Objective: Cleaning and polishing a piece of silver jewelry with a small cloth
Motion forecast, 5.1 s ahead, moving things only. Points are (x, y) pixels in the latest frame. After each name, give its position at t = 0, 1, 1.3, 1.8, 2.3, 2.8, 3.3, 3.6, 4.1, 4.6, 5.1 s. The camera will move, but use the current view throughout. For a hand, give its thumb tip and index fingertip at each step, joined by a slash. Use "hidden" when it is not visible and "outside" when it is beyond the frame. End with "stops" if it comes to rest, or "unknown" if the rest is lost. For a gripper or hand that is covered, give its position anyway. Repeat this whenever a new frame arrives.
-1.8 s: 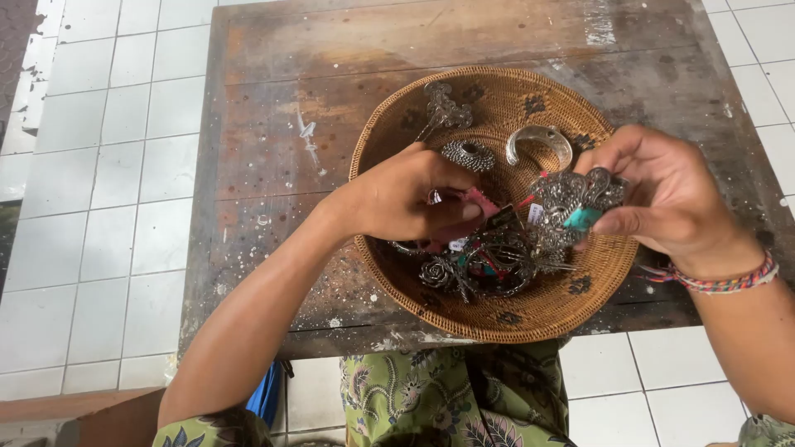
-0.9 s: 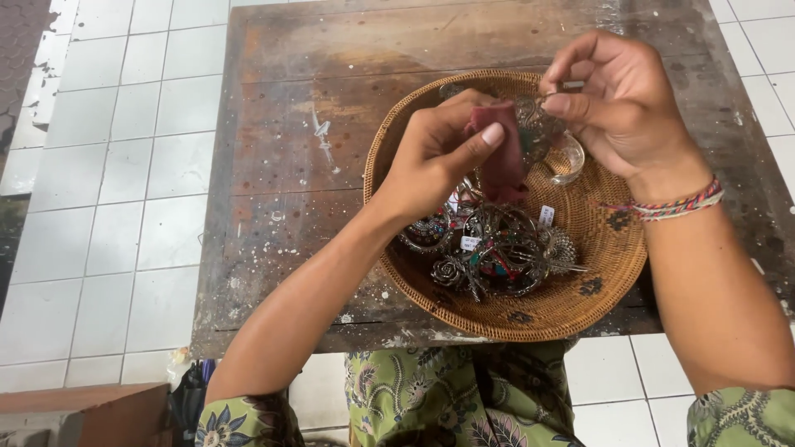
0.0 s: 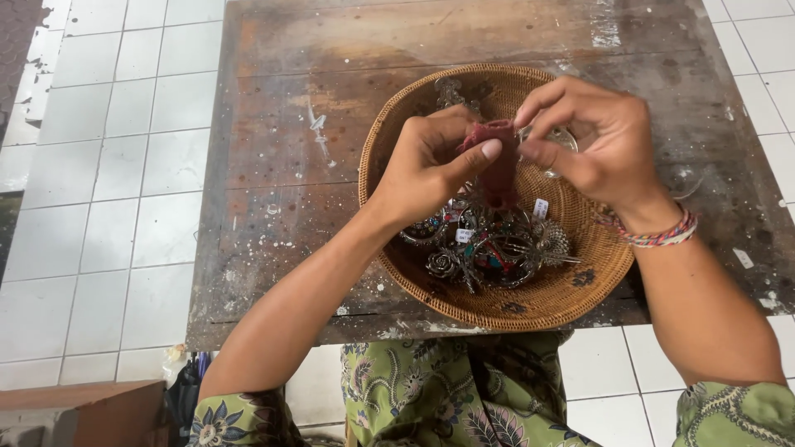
small maroon polishing cloth: (496, 161) (569, 119) (557, 111) (517, 138) (548, 129) (550, 122) (520, 121) (529, 119) (535, 118) (546, 117) (544, 117)
left hand: (499, 148)/(496, 163) (471, 169)/(502, 107) (472, 164)/(497, 104) (491, 155)/(493, 91) (503, 171)/(509, 126) (496, 155)/(500, 141) (496, 155)/(497, 141) (494, 151)/(496, 136) (494, 153)/(497, 136) (489, 149)/(495, 133) (488, 148)/(495, 132)
right hand: (520, 144)/(531, 143) (556, 115)/(555, 112) (558, 85)/(565, 93) (528, 136)/(530, 136) (533, 132)/(549, 123) (548, 117)/(561, 102) (521, 118)/(538, 111) (530, 117)/(542, 117) (533, 114)/(552, 122) (539, 107)/(572, 116) (539, 113)/(574, 125)

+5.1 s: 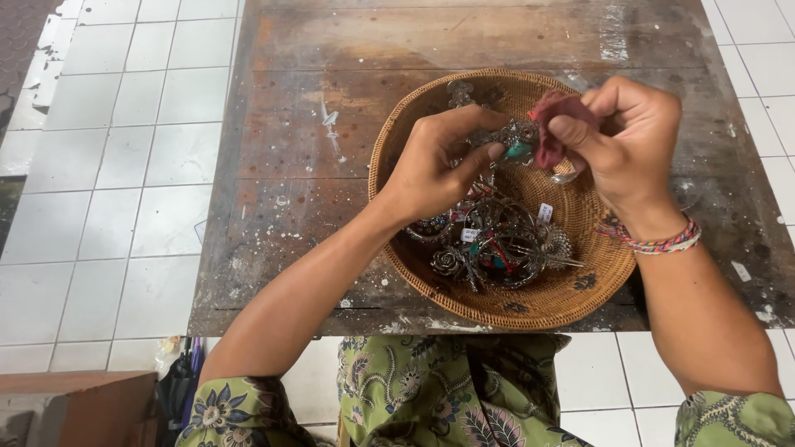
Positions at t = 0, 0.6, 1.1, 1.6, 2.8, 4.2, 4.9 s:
silver filigree jewelry with turquoise stone: (515, 143) (510, 134) (515, 148) (494, 145) (511, 148) (509, 155) (498, 150)
small maroon polishing cloth: (555, 122) (545, 145) (551, 127) (521, 147) (544, 156) (524, 153) (544, 152)
left hand: (501, 148)/(508, 133) (495, 140)/(505, 128) (507, 157)/(513, 139) (496, 165)/(511, 133) (503, 149)/(502, 145) (514, 155)/(517, 152) (507, 142)/(511, 131)
right hand: (552, 117)/(584, 131) (544, 149)/(550, 140) (536, 119)/(569, 123) (507, 164)/(515, 157) (537, 146)/(539, 143) (526, 152)/(531, 143) (595, 134)/(560, 155)

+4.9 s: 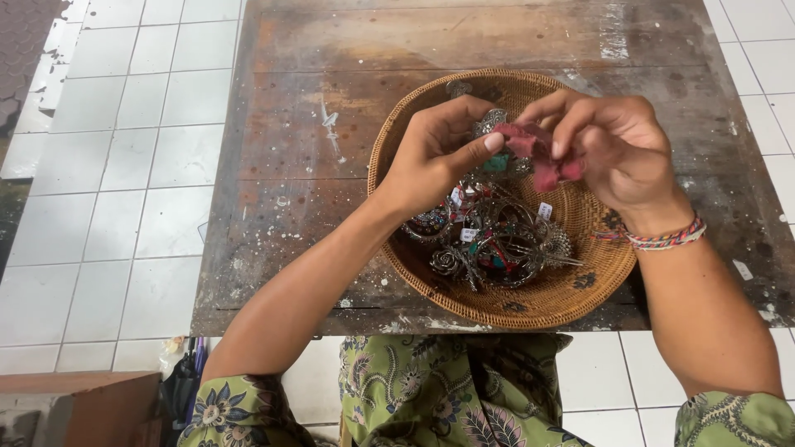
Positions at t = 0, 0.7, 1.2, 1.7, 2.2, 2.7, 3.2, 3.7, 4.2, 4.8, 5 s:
silver filigree jewelry with turquoise stone: (496, 149) (498, 149) (493, 144) (497, 121) (491, 119) (494, 119) (499, 127) (505, 140) (503, 145) (535, 135) (518, 139)
small maroon polishing cloth: (542, 151) (538, 154) (523, 157) (511, 151) (507, 148) (510, 145) (516, 144) (523, 130) (525, 138) (556, 123) (540, 124)
left hand: (505, 142)/(509, 131) (496, 127)/(507, 122) (494, 120)/(504, 120) (501, 136)/(505, 114) (497, 132)/(504, 121) (495, 133)/(506, 115) (506, 141)/(515, 118) (503, 127)/(503, 99) (473, 173)/(495, 139) (471, 106)/(505, 114) (500, 133)/(521, 108)
right hand: (592, 133)/(558, 154) (542, 139)/(528, 137) (525, 154)/(531, 149) (508, 163)/(524, 134) (507, 154)/(516, 159) (519, 150)/(524, 151) (519, 146)/(524, 143) (527, 137)/(530, 136) (536, 140)/(534, 137) (563, 123)/(563, 116) (550, 129)/(556, 120)

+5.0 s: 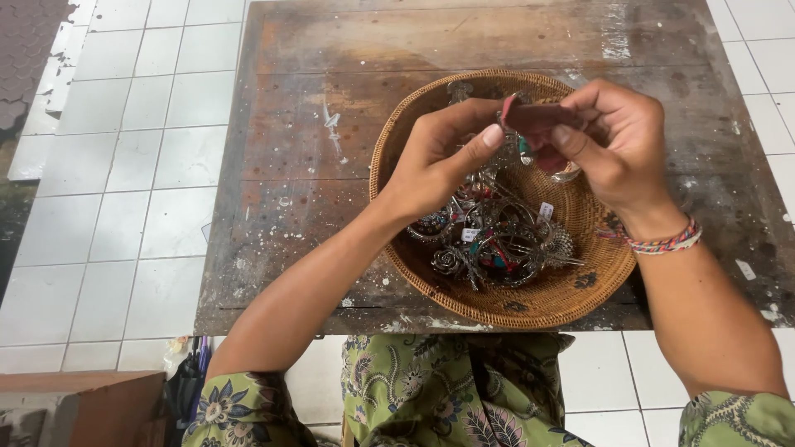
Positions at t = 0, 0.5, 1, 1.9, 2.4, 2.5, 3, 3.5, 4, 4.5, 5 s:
silver filigree jewelry with turquoise stone: (518, 139) (530, 105) (527, 117) (538, 121) (525, 105) (525, 105) (526, 116) hidden hidden hidden hidden
small maroon polishing cloth: (540, 124) (537, 78) (531, 82) (546, 95) (564, 109) (577, 107) (618, 40) (516, 101) (527, 107) (534, 94) (538, 94)
left hand: (500, 133)/(521, 108) (517, 71)/(503, 89) (522, 78)/(498, 101) (548, 123)/(533, 100) (538, 121)/(513, 103) (534, 119)/(511, 101) (525, 106)/(510, 107) (523, 112)/(515, 106) (534, 100)/(519, 113) (534, 110)/(519, 119) (540, 111)/(536, 112)
right hand: (549, 129)/(556, 120) (554, 73)/(575, 69) (542, 96)/(551, 90) (560, 112)/(562, 101) (591, 78)/(589, 79) (599, 63)/(599, 69) (618, 54)/(619, 57) (555, 114)/(545, 114) (537, 112)/(544, 125) (536, 117)/(552, 119) (531, 122)/(544, 132)

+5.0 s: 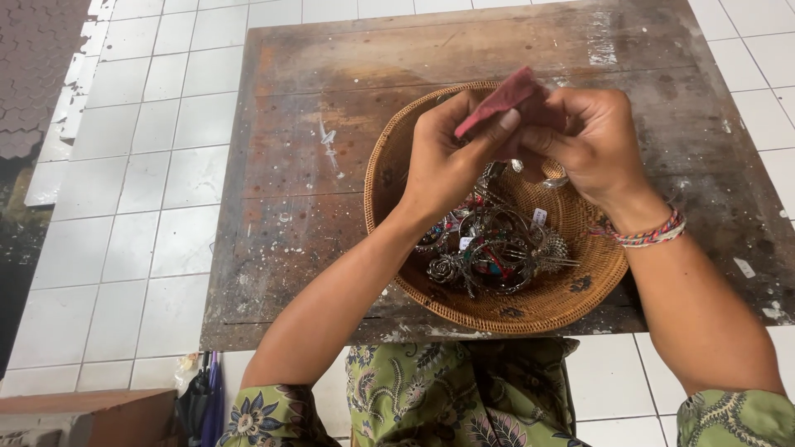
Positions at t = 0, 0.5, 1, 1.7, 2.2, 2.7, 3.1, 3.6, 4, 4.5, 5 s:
silver filigree jewelry with turquoise stone: hidden hidden hidden (531, 123) (521, 142) (525, 148) (512, 147) (510, 144) (510, 130) (509, 138) (502, 118)
small maroon polishing cloth: (517, 108) (518, 111) (516, 115) (594, 77) (526, 111) (543, 111) (544, 122) (548, 124) (576, 92) (536, 124) (543, 106)
left hand: (517, 125)/(515, 126) (541, 121)/(524, 139) (520, 124)/(506, 140) (511, 138)/(519, 105) (515, 148)/(526, 121) (516, 150)/(517, 122) (516, 140)/(519, 132) (508, 138)/(517, 130) (498, 123)/(503, 110) (501, 130)/(507, 122) (483, 115)/(490, 104)
right hand: (513, 134)/(527, 142) (513, 139)/(518, 137) (508, 139)/(516, 149) (587, 79)/(614, 92) (512, 113)/(522, 103) (526, 131)/(538, 125) (517, 138)/(543, 138) (520, 139)/(534, 134) (570, 77)/(563, 63) (519, 127)/(536, 118) (529, 104)/(548, 97)

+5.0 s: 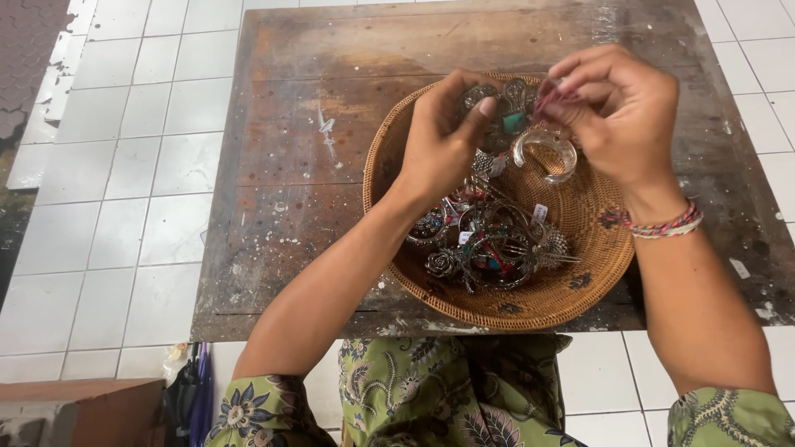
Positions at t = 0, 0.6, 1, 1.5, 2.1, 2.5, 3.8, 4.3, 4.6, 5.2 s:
silver filigree jewelry with turquoise stone: (509, 110) (513, 121) (518, 126) (513, 124) (513, 118) (512, 114) (518, 121) (512, 124) (509, 122) (513, 114)
small maroon polishing cloth: (553, 99) (548, 107) (551, 109) (546, 116) (559, 101) (563, 96) (558, 97) (538, 118) (540, 116) (565, 90)
left hand: (490, 106)/(498, 95) (506, 113)/(511, 101) (511, 123)/(518, 111) (504, 117)/(512, 106) (501, 115)/(508, 104) (496, 109)/(503, 94) (506, 117)/(515, 100) (503, 119)/(515, 107) (502, 117)/(515, 104) (497, 112)/(508, 96)
right hand: (539, 97)/(558, 90) (534, 107)/(543, 99) (537, 90)/(549, 94) (540, 97)/(541, 111) (552, 90)/(552, 97) (555, 79)/(559, 91) (550, 80)/(559, 91) (533, 102)/(537, 113) (531, 103)/(534, 115) (563, 73)/(562, 85)

